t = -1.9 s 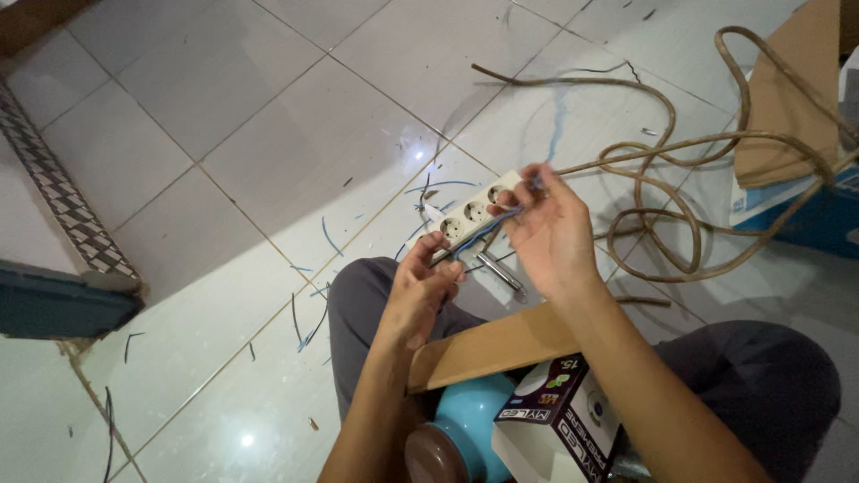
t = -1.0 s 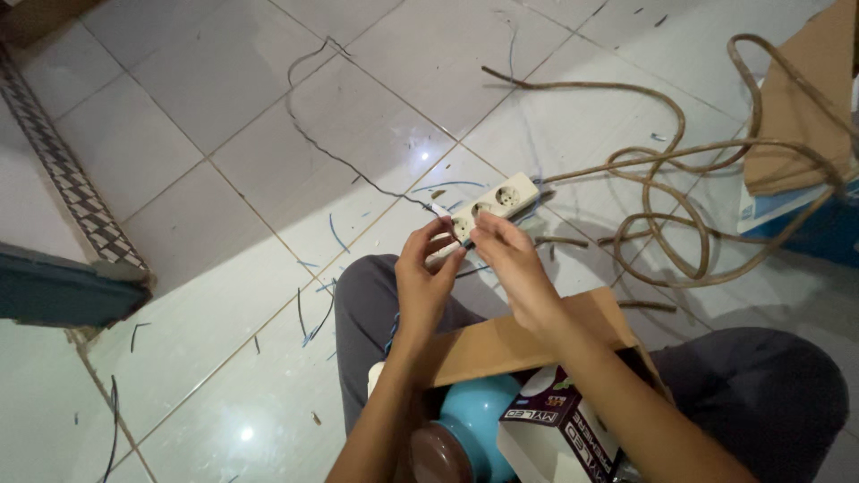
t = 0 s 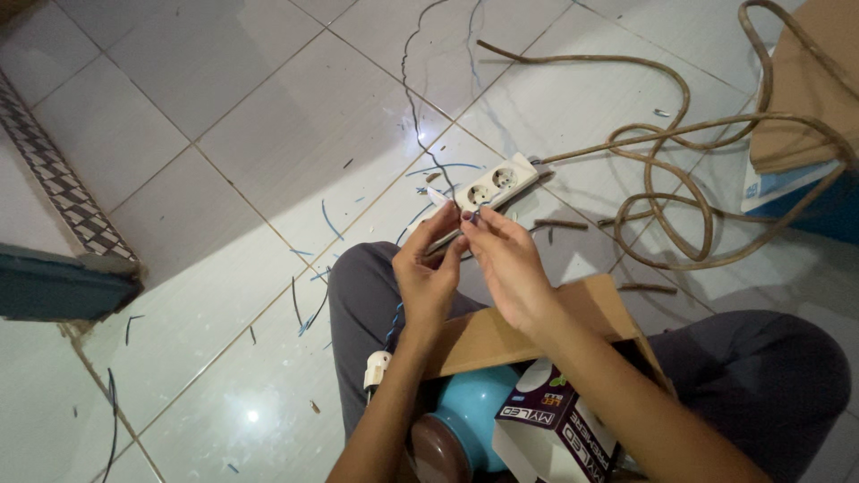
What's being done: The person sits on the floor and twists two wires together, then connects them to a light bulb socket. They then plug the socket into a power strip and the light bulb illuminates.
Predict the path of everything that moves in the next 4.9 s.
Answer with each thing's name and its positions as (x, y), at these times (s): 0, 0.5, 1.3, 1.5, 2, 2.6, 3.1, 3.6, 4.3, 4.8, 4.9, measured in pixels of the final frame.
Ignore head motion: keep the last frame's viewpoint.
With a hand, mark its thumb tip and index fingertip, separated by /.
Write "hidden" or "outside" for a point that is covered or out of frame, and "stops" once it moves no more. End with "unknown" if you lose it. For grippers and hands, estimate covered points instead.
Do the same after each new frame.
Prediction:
blue and black twisted wires with white plug: (467, 219) (492, 241) (459, 231) (459, 233) (448, 226) (465, 229) (461, 217) (481, 227) (475, 227) (461, 224) (453, 236)
left hand: (462, 240)/(449, 204) (488, 257)/(474, 224) (458, 244)/(439, 222) (467, 248)/(450, 227) (446, 238)/(432, 224) (461, 244)/(437, 207) (456, 252)/(461, 215) (461, 247)/(471, 229) (464, 234)/(469, 233) (464, 239)/(470, 238) (465, 238)/(471, 245)
right hand: (474, 223)/(467, 212) (514, 194)/(471, 203) (549, 169)/(526, 170) (537, 175)/(514, 171) (473, 202)/(470, 183) (490, 201)/(494, 194) (479, 202)/(470, 196) (496, 196)/(477, 205) (482, 203)/(472, 194) (472, 210)/(466, 212) (451, 229)/(452, 230)

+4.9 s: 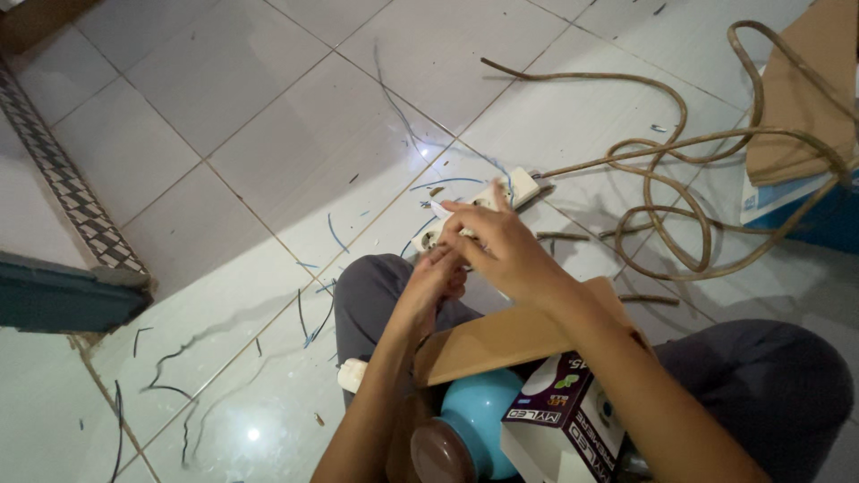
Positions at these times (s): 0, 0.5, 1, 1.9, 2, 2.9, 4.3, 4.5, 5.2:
blue and black twisted wires with white plug: (450, 244) (452, 238) (452, 236) (457, 254) (455, 254) (482, 241) (490, 254) (483, 251) (391, 252)
left hand: (462, 247)/(468, 253) (457, 233)/(475, 267) (470, 232)/(473, 255) (448, 248)/(447, 266) (444, 249)/(454, 258) (477, 251)/(484, 239) (487, 266)/(486, 248) (482, 262)/(478, 247) (376, 272)/(367, 259)
right hand: (447, 237)/(449, 238) (450, 235)/(451, 243) (447, 235)/(449, 246) (582, 146)/(572, 160) (578, 142)/(568, 145) (487, 203)/(489, 189) (497, 202)/(469, 206) (504, 198)/(492, 201) (490, 188)/(470, 206)

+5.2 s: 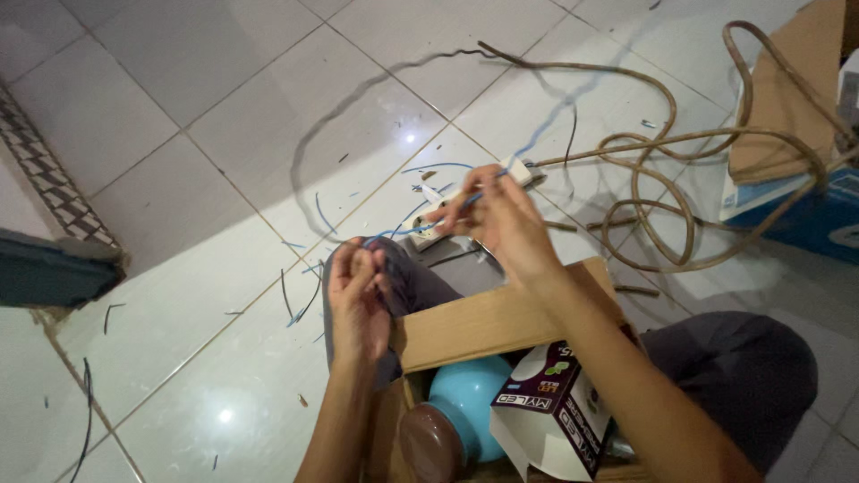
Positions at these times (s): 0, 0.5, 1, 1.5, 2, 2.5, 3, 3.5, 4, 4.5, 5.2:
blue and black twisted wires with white plug: (383, 237) (421, 253) (395, 247) (427, 239) (425, 234) (418, 214) (433, 217) (427, 206) (467, 223) (482, 235) (437, 224)
left hand: (365, 257)/(356, 243) (421, 267)/(413, 259) (390, 264)/(371, 266) (428, 245)/(417, 240) (357, 76)/(411, 108) (247, 127)/(234, 111) (420, 223)/(439, 221) (428, 223)/(420, 199) (459, 245)/(465, 215) (466, 231)/(479, 227) (430, 210)/(427, 196)
right hand: (490, 175)/(468, 193) (506, 162)/(484, 171) (482, 169)/(451, 186) (520, 181)/(514, 189) (520, 185)/(510, 193) (532, 183)/(518, 186) (503, 181)/(500, 159) (497, 177)/(509, 154) (474, 179)/(475, 173) (508, 173)/(449, 185) (558, 155)/(543, 153)

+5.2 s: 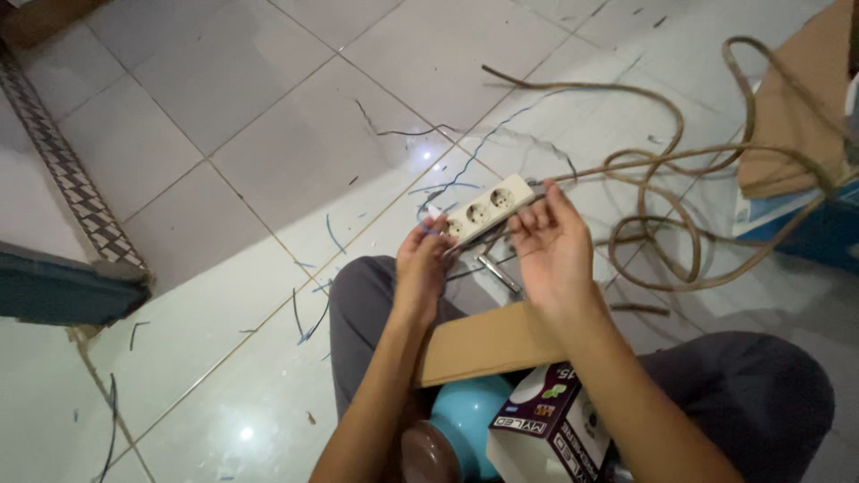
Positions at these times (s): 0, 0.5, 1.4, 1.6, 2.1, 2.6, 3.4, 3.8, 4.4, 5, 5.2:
blue and black twisted wires with white plug: (444, 247) (420, 261) (431, 257) (426, 258) (451, 258) (436, 253) (465, 261) (466, 268) (451, 260) (474, 249) (477, 242)
left hand: (438, 233)/(436, 219) (372, 238)/(361, 212) (427, 272)/(431, 256) (421, 273)/(419, 251) (435, 283)/(439, 255) (426, 268)/(425, 243) (436, 246)/(429, 228) (335, 245)/(349, 235) (467, 132)/(480, 141) (436, 161)/(445, 159) (396, 202)/(409, 195)
right hand: (559, 181)/(544, 179) (609, 174)/(586, 158) (459, 237)/(446, 239) (463, 238)/(459, 241) (460, 242)/(455, 244) (441, 238)/(434, 245) (470, 229)/(456, 239) (492, 231)/(472, 244) (457, 243)/(438, 253) (484, 222)/(465, 222) (487, 219)/(468, 222)

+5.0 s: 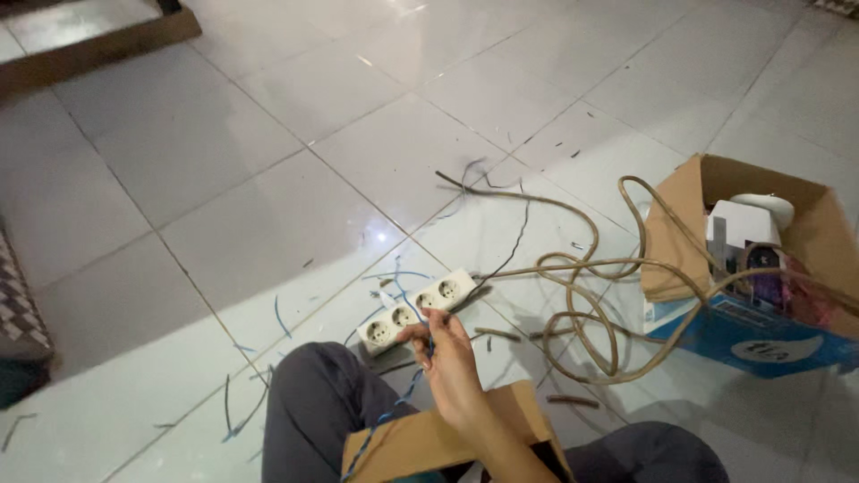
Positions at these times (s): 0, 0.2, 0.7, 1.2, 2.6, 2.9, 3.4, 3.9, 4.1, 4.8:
blue and black twisted wires with white plug: (429, 338) (432, 331) (432, 330) (434, 333) (436, 335) (434, 340) (392, 343) (425, 316) (419, 323) (422, 316)
left hand: (402, 258)/(409, 256) (364, 291)/(375, 286) (346, 328)/(354, 318) (347, 347)/(352, 335) (341, 279)/(348, 266) (340, 275)/(352, 262) (420, 244)/(441, 243) (386, 306)/(409, 304) (391, 287)/(408, 292) (409, 282)/(420, 287)
right hand: (440, 314)/(422, 312) (442, 311)/(425, 312) (443, 315)/(429, 315) (442, 310)/(426, 312) (445, 314)/(449, 315) (438, 316)/(443, 305) (399, 349)/(380, 345) (428, 315)/(411, 327) (425, 318)/(407, 332) (427, 319)/(417, 306)

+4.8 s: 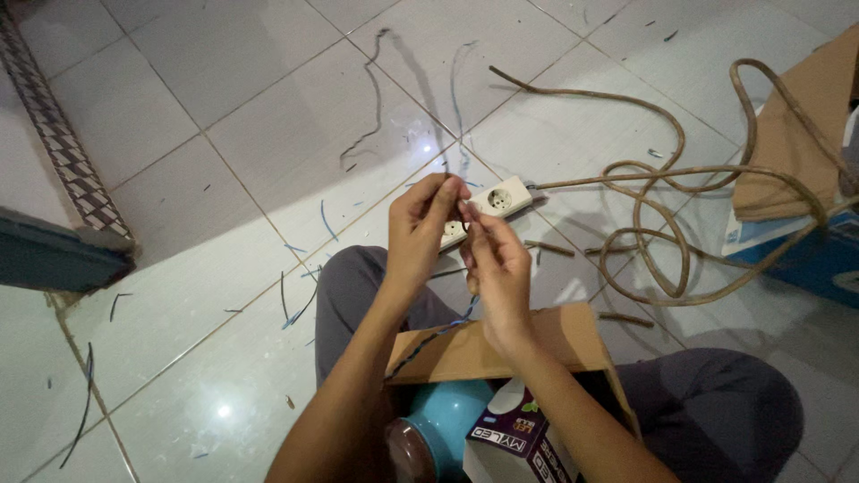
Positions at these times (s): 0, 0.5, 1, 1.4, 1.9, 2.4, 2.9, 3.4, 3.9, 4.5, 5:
blue and black twisted wires with white plug: (468, 223) (489, 226) (488, 227) (486, 230) (479, 228) (490, 224) (489, 224) (486, 221) (489, 225) (472, 225) (490, 221)
left hand: (453, 182)/(467, 189) (403, 161)/(385, 153) (396, 184)/(428, 187) (413, 149)/(434, 178) (527, 128)/(524, 165) (438, 217)/(444, 207) (443, 187)/(447, 191) (481, 179)/(453, 152) (406, 170)/(428, 153) (499, 140)/(507, 156) (436, 193)/(445, 179)
right hand: (475, 226)/(464, 211) (501, 222)/(479, 221) (498, 219)/(469, 227) (482, 225)/(498, 200) (479, 229)/(458, 241) (503, 219)/(474, 224) (484, 226)/(501, 193) (489, 226)/(477, 232) (495, 225)/(504, 208) (475, 237)/(458, 230) (496, 226)/(482, 212)

